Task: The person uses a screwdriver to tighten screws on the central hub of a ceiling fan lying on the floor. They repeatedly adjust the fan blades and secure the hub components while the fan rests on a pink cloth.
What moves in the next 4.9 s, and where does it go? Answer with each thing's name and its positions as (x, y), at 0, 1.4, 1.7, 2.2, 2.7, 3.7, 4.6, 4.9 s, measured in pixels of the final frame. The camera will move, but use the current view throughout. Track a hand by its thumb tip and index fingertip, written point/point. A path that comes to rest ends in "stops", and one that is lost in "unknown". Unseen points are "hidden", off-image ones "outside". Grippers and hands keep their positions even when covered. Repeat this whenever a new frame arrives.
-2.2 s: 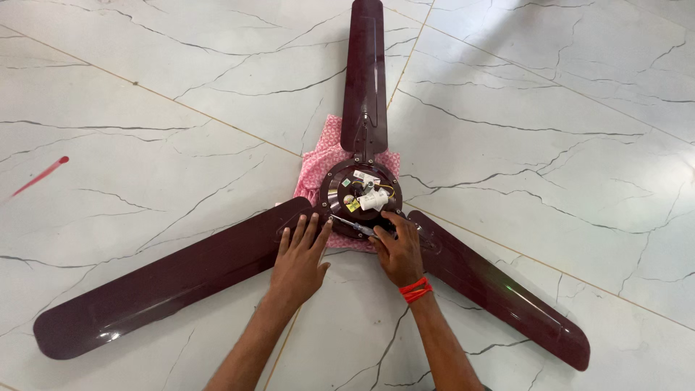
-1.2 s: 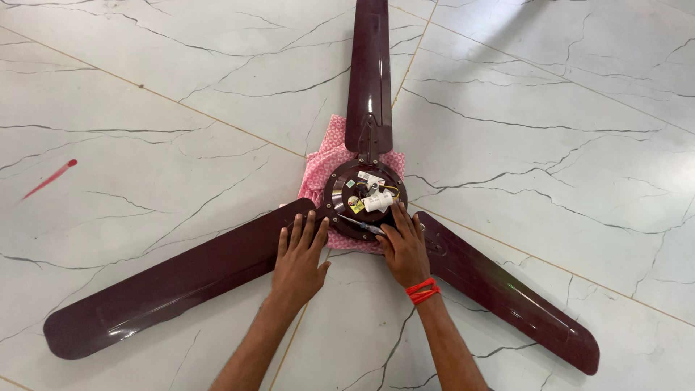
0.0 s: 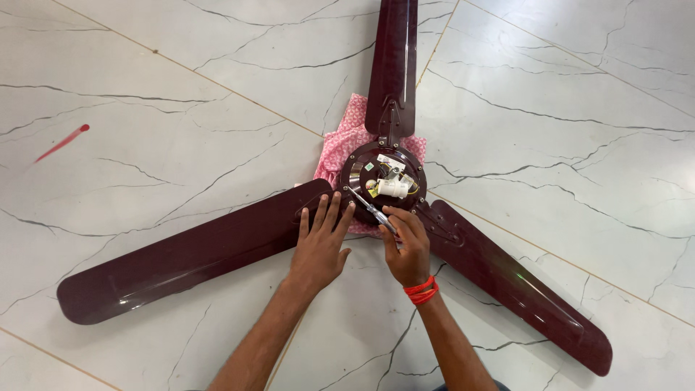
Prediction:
screwdriver with red cap: (374, 211) (457, 204) (454, 204) (448, 201) (446, 202) (444, 202) (446, 200) (446, 207)
left hand: (348, 252)/(351, 204) (350, 246)/(356, 205) (353, 250)/(357, 205) (360, 253)/(372, 212) (355, 264)/(365, 224) (359, 266)/(368, 225) (370, 273)/(367, 228) (370, 269)/(369, 225)
right hand: (381, 225)/(387, 218) (452, 203)/(462, 199) (448, 203)/(459, 197) (440, 201)/(455, 198) (442, 206)/(459, 179) (438, 204)/(452, 193) (441, 199)/(455, 184) (439, 206)/(450, 189)

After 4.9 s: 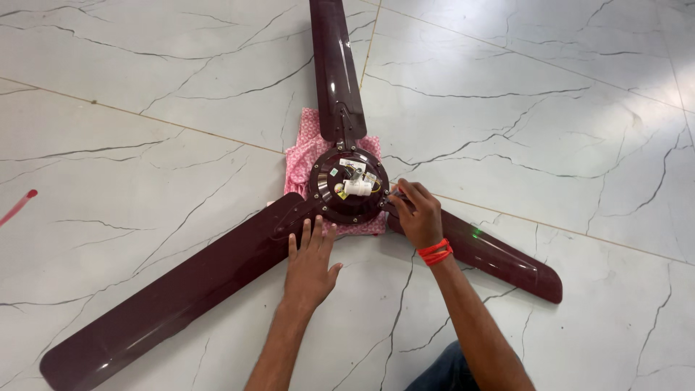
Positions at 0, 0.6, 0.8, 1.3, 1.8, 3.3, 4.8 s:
screwdriver with red cap: (396, 197) (404, 198) (402, 197) (399, 200) (398, 199) (405, 196) (389, 154)
left hand: (340, 266)/(332, 226) (338, 268)/(330, 222) (338, 268)/(331, 223) (337, 267)/(332, 220) (337, 267)/(332, 220) (337, 265)/(332, 219) (332, 234)/(329, 232)
right hand: (391, 197)/(397, 180) (397, 200)/(404, 188) (398, 200)/(408, 186) (397, 203)/(400, 190) (389, 200)/(398, 195) (395, 203)/(400, 190) (381, 157)/(382, 162)

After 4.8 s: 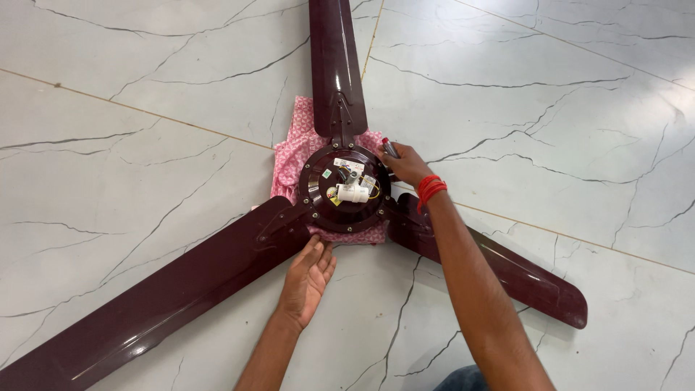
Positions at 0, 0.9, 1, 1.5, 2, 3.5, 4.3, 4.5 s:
screwdriver with red cap: (389, 150) (422, 163) (432, 163) (455, 171) (467, 204) (449, 209) (444, 211) (438, 210)
maroon three-blade ceiling fan: (344, 188) (377, 190) (387, 190) stops
pink patterned cloth: (298, 152) (340, 148) (350, 148) stops
left hand: (317, 246)/(318, 238) (352, 230)/(357, 225) (363, 231)/(367, 226) (378, 275)/(368, 240) (371, 261)/(354, 225) (381, 244)/(392, 218) (386, 249)/(388, 217) (385, 249)/(387, 217)
right hand: (380, 154)/(381, 159) (411, 166)/(411, 176) (421, 167)/(421, 177) (445, 166)/(449, 177) (455, 194)/(456, 197) (439, 212)/(471, 189) (441, 215)/(453, 192) (434, 217)/(446, 191)

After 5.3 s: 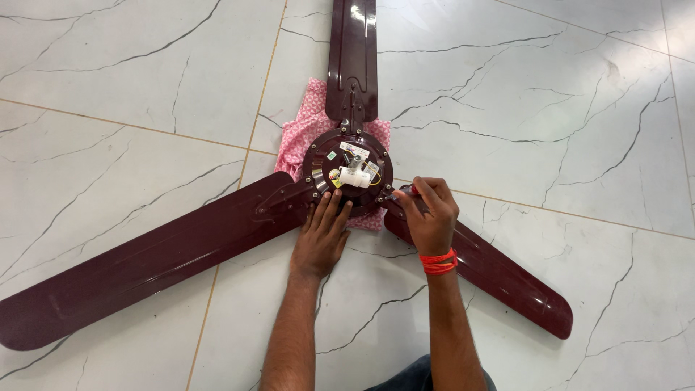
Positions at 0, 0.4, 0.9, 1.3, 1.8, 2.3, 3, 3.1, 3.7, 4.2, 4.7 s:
screwdriver with red cap: (406, 192) (404, 191) (404, 190) (417, 184) (415, 183) (411, 180) (409, 182) (409, 180) (416, 183) stops
right hand: (395, 193)/(410, 177) (395, 195)/(409, 175) (396, 193)/(409, 173) (415, 183)/(433, 165) (411, 183)/(427, 165) (410, 179)/(422, 158) (400, 180)/(417, 170) (401, 180)/(415, 170) (407, 179)/(424, 166) (417, 179)/(432, 157) (417, 178)/(429, 161)

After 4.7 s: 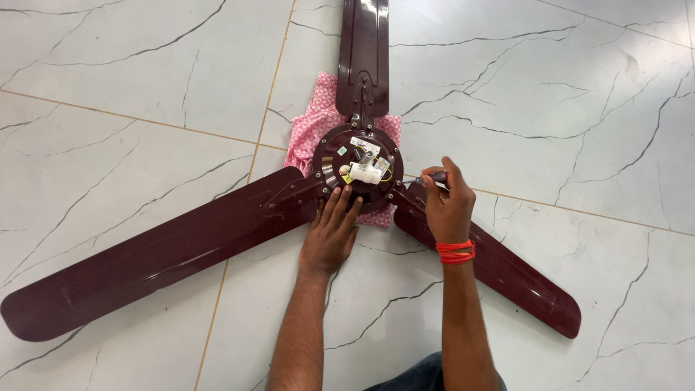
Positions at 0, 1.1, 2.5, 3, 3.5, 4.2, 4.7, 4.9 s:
screwdriver with red cap: (428, 178) (422, 182) (361, 204) (353, 204) (357, 201) (350, 202) (347, 205) (345, 205)
left hand: (357, 228)/(359, 197) (307, 250)/(303, 202) (303, 247)/(306, 196) (300, 244)/(308, 198) (299, 243)/(309, 198) (326, 234)/(357, 206) (318, 233)/(356, 206) (318, 234)/(356, 206)
right hand: (426, 176)/(439, 158) (412, 183)/(444, 166) (360, 209)/(381, 188) (351, 209)/(365, 190) (357, 204)/(362, 195) (357, 207)/(352, 187) (353, 210)/(341, 192) (351, 210)/(340, 192)

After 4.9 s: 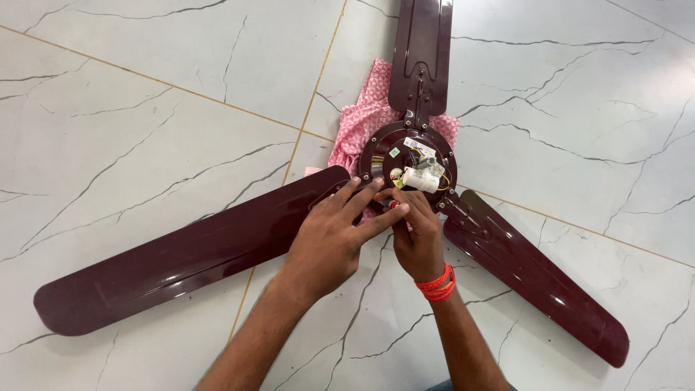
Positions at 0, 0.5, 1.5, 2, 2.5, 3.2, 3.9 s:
screwdriver with red cap: (391, 203) (386, 192) (376, 170) (380, 174) (381, 174) (383, 175) (375, 176)
left hand: (356, 230)/(406, 207) (349, 224)/(381, 190) (389, 179)/(378, 169) (392, 184)/(381, 169) (384, 189)/(400, 172) (380, 186)/(390, 159) (383, 189)/(380, 169)
right hand: (394, 209)/(386, 188) (384, 213)/(392, 219) stops

